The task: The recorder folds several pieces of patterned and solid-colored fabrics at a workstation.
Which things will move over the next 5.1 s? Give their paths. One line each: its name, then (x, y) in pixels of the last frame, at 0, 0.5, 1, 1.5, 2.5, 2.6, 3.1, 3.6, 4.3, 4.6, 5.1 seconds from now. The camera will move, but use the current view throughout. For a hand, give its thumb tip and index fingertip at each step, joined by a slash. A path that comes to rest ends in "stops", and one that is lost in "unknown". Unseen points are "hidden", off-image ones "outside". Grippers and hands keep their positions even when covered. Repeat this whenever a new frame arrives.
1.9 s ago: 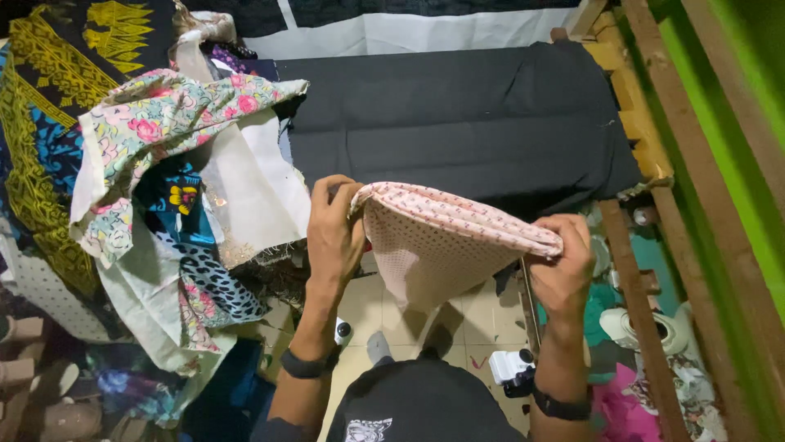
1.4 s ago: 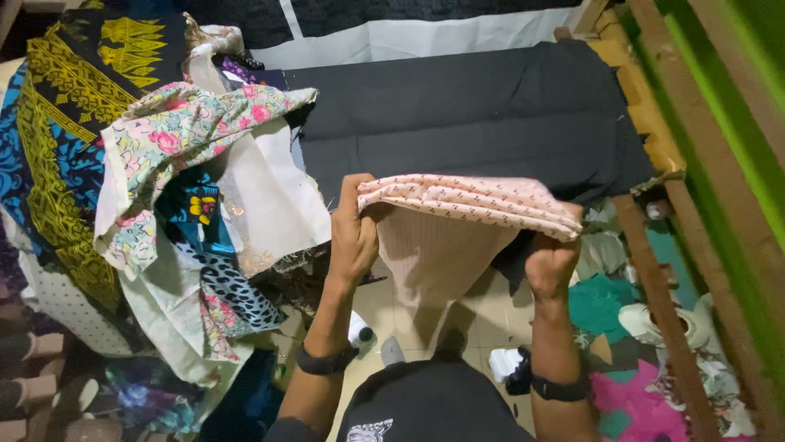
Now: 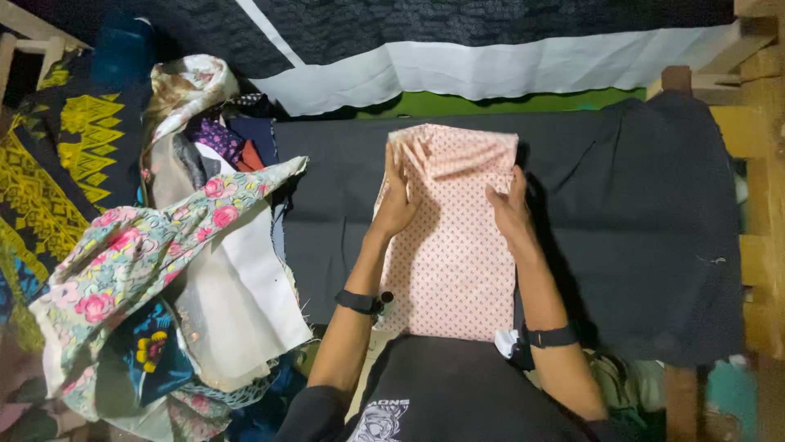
pink dotted fabric: (449, 236) (441, 243) (430, 257) (446, 242) (430, 301) (428, 325) (418, 315) (437, 218) (434, 224) (437, 228) (444, 227)
left hand: (417, 193)/(392, 149) (421, 262)/(415, 233) (375, 302)/(370, 303) (383, 351)/(370, 329) (372, 379)/(346, 345) (363, 381)/(338, 336) (351, 277)/(344, 264) (382, 116)/(373, 107) (370, 235)/(363, 220) (370, 296)/(354, 277) (412, 303)/(383, 284)
right hand: (489, 190)/(514, 168) (472, 261)/(477, 253) (500, 314)/(503, 314) (491, 342)/(526, 321) (489, 384)/(523, 359) (496, 383)/(527, 360) (528, 292)/(539, 279) (518, 145)/(537, 107) (477, 233)/(482, 208) (496, 294)/(522, 277) (494, 304)/(521, 296)

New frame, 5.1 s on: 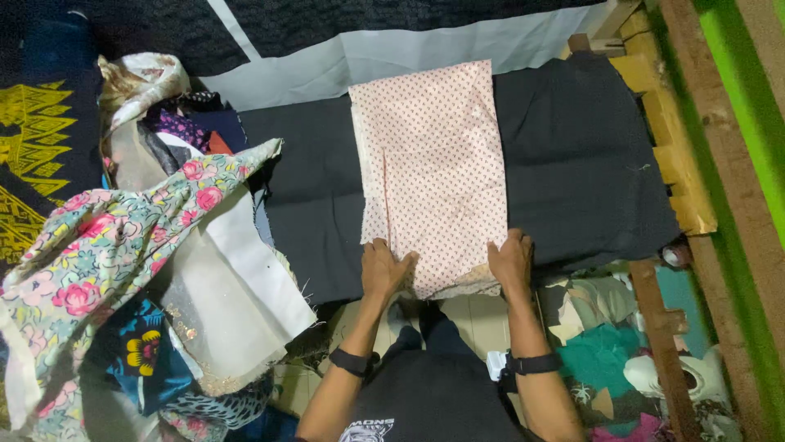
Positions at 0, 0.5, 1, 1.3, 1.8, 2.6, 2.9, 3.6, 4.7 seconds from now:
pink dotted fabric: (432, 182) (434, 181) (436, 193) (433, 193) (435, 200) (436, 176) (432, 180) (427, 139) (424, 179)
left hand: (416, 256)/(383, 246) (404, 257)/(380, 251) (407, 285)/(388, 259) (398, 290)/(391, 289) (384, 193)/(382, 191) (402, 187)/(391, 138) (401, 194)/(410, 173) (398, 148)/(403, 136) (389, 219)/(380, 208)
right hand: (489, 244)/(510, 233) (493, 241)/(494, 231) (489, 250)/(489, 244) (489, 267)/(484, 258) (504, 190)/(503, 178) (474, 183)/(478, 142) (456, 189)/(456, 167) (491, 159)/(487, 140) (465, 211)/(469, 195)

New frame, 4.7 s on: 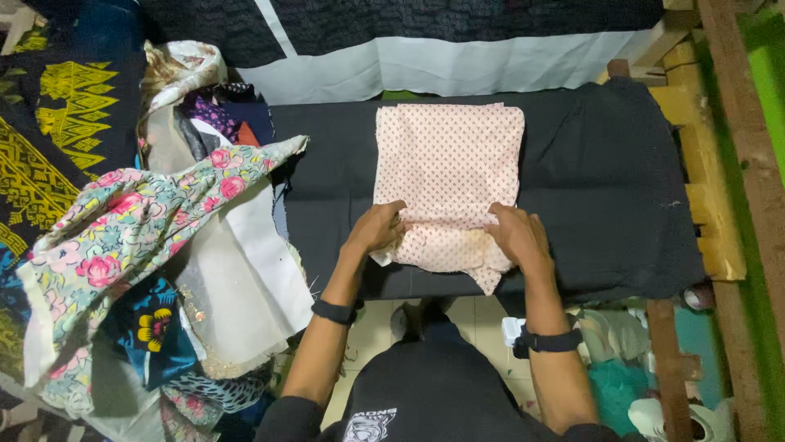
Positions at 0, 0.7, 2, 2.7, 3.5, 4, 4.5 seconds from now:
left hand: (409, 226)/(401, 214) (432, 263)/(438, 217) (400, 285)/(414, 272) (414, 234)/(401, 222) (406, 269)/(417, 247) (396, 273)/(410, 264) (399, 261)/(402, 249)
right hand: (487, 226)/(492, 210) (458, 249)/(461, 220) (491, 289)/(469, 271) (478, 230)/(485, 221) (470, 290)/(461, 244) (490, 279)/(476, 265) (487, 260)/(483, 249)

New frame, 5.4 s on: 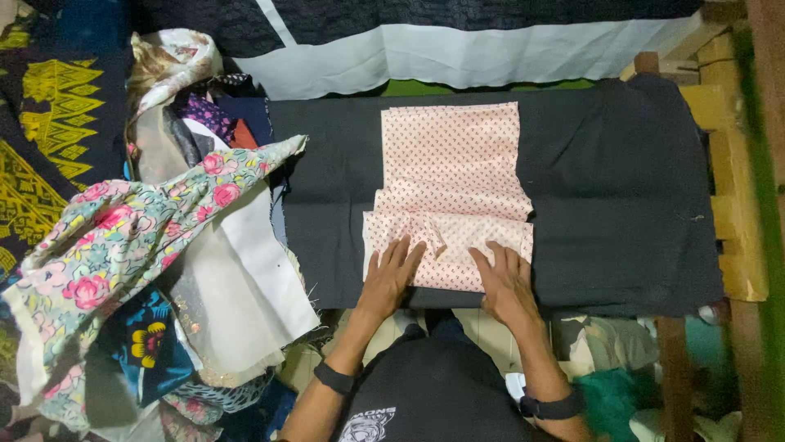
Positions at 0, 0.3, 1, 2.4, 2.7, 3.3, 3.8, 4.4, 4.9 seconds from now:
pink dotted fabric: (451, 200) (448, 197) (448, 223) (448, 200) (447, 201) (441, 245) (443, 228) (441, 224) (440, 261)
left hand: (402, 271)/(419, 242) (401, 266)/(413, 244) (400, 309)/(404, 300) (403, 275)/(416, 243) (396, 271)/(415, 251) (400, 288)/(390, 278) (403, 247)/(406, 226) (393, 260)/(409, 235) (420, 292)/(408, 281)
right hand: (488, 299)/(470, 247) (495, 274)/(472, 250) (497, 316)/(486, 299) (474, 286)/(464, 247) (482, 275)/(471, 255) (486, 290)/(484, 276) (481, 264)/(481, 234) (483, 263)/(469, 239) (469, 307)/(466, 275)

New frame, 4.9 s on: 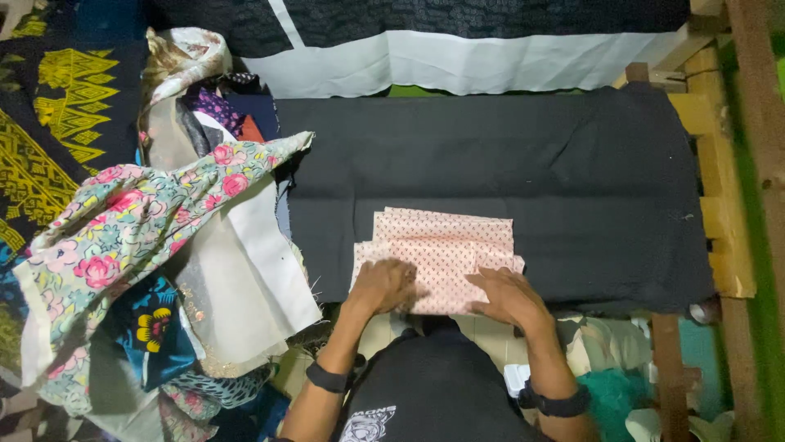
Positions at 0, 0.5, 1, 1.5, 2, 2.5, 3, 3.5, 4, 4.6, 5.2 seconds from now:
pink dotted fabric: (442, 260) (439, 263) (441, 253) (442, 252) (443, 254) (443, 254) (443, 254) (443, 254) (454, 244) (459, 263) (469, 274)
left hand: (422, 291)/(409, 281) (392, 242)/(400, 243) (395, 209)/(403, 197) (413, 244)/(422, 215) (430, 276)/(403, 233) (440, 263)/(428, 227) (414, 248)/(397, 217) (441, 226)/(436, 198) (451, 219)/(441, 201) (432, 261)/(422, 252) (441, 261)/(439, 261)
right hand: (470, 305)/(467, 275) (477, 264)/(481, 248) (488, 223)/(494, 222) (461, 247)/(453, 230) (448, 261)/(468, 226) (444, 264)/(454, 232) (475, 256)/(501, 230) (478, 279)/(485, 285) (470, 279)/(480, 276) (492, 262)/(491, 258) (499, 273)/(510, 258)

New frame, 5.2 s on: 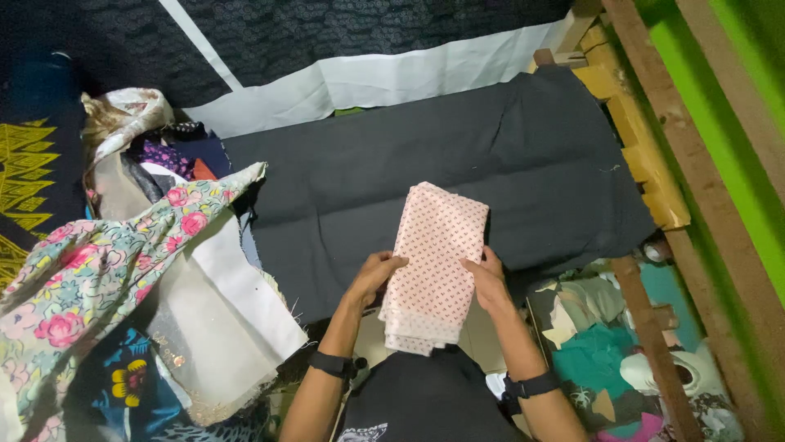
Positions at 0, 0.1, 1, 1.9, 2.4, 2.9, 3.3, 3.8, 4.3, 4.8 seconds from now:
pink dotted fabric: (434, 266) (433, 270) (420, 260) (411, 257) (414, 251) (407, 218) (402, 209) stops
left hand: (405, 260)/(404, 261) (404, 262)/(405, 260) (382, 233)/(388, 234) (383, 279)/(387, 260) (373, 272)/(380, 260) (392, 238)/(362, 220) (390, 212)/(380, 196) (389, 219)/(372, 196) (406, 217)/(400, 190) (407, 215)/(379, 192)
right hand: (463, 261)/(471, 245) (464, 260)/(472, 246) (449, 235)/(449, 215) (442, 275)/(430, 254) (449, 264)/(436, 256) (432, 233)/(450, 207) (404, 220)/(406, 194) (408, 215)/(420, 184) (410, 217)/(409, 186) (411, 215)/(426, 184)

